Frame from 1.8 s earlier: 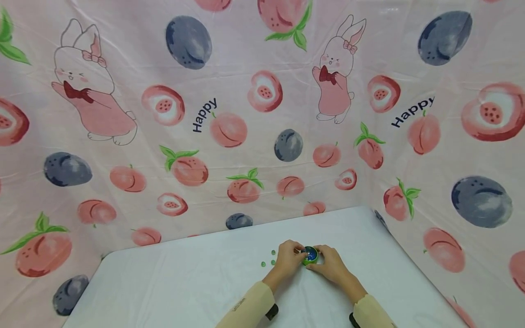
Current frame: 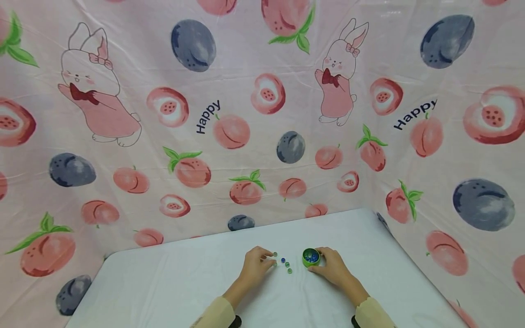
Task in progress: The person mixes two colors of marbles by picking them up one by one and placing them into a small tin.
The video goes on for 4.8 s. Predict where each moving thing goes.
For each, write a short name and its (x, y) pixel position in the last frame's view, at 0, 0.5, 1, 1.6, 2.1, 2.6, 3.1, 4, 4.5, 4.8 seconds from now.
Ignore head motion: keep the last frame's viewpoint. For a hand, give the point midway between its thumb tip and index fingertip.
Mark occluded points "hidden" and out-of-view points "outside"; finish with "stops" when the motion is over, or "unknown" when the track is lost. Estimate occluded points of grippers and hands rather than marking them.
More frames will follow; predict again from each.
green glass marble: (265, 266) (265, 266) (265, 266) (266, 266) (266, 264) (276, 257) (291, 253) (305, 251) (308, 253) hidden
left hand: (266, 258) (257, 262) (257, 264) (257, 265) (259, 263) (269, 258) (283, 255) (297, 252) stops

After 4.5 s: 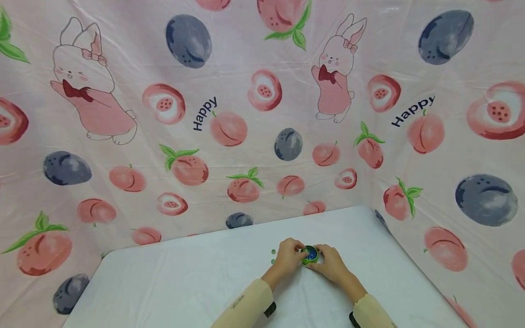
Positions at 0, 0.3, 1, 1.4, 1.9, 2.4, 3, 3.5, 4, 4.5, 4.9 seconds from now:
green glass marble: (273, 251) (273, 251) (273, 251) (273, 251) (273, 251) (273, 251) (272, 251) (274, 251) (284, 249) (295, 248) (302, 249)
left hand: (297, 251) (297, 251) (282, 249) (270, 247) (265, 248) (265, 250) (264, 250) (266, 249) (276, 248) (288, 249) (296, 250)

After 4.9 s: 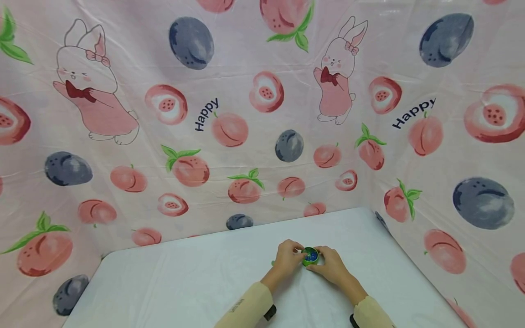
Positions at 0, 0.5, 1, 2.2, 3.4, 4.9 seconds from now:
green glass marble: (273, 263) (273, 263) (273, 263) hidden (273, 262) (301, 250)
left hand: (296, 251) (299, 254) (298, 254) (270, 254) (265, 262) (293, 251)

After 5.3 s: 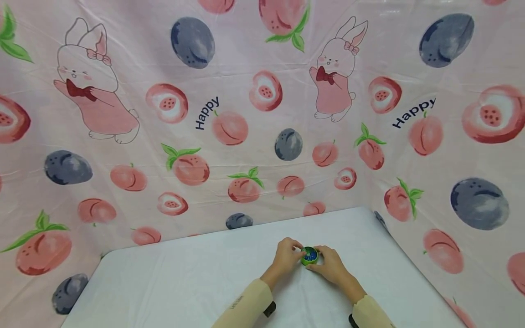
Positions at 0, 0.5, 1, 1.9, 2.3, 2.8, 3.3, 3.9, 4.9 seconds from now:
blue glass marble: (281, 258) (281, 258) (281, 258) (281, 258) (281, 258) (281, 258) (281, 257) (286, 250) (303, 251)
left hand: (296, 251) (299, 252) (294, 252) (273, 252) (271, 256) (272, 258) (272, 257) (279, 251) (295, 252)

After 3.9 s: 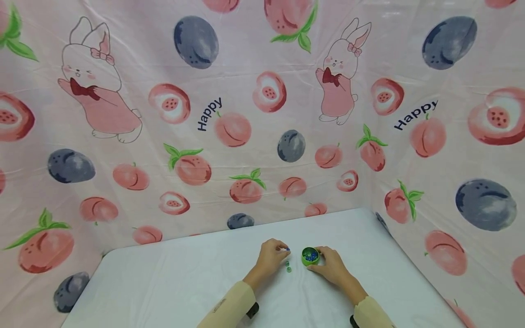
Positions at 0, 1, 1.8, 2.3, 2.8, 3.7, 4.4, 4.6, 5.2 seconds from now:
blue glass marble: (288, 250) (304, 250) hidden hidden hidden hidden hidden hidden hidden
green glass marble: (286, 263) (286, 263) (286, 263) (286, 263) (286, 263) (287, 264) (295, 253) (299, 252) (308, 252)
left hand: (281, 250) (297, 251) (295, 252) (284, 251) (276, 257) (279, 263) (287, 254) (291, 253) (300, 253)

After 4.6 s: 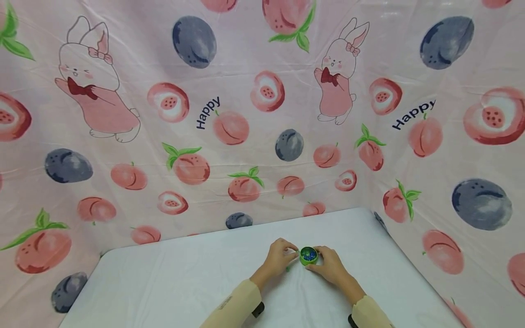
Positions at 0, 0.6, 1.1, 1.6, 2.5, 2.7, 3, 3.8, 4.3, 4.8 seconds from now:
green glass marble: (287, 269) (287, 269) (287, 269) (287, 269) (287, 269) (287, 269) (287, 267) (303, 250) (305, 253) hidden
left hand: (290, 252) (298, 252) (297, 253) (285, 252) (278, 266) (279, 267) (280, 266) (294, 251) (295, 253) (270, 252)

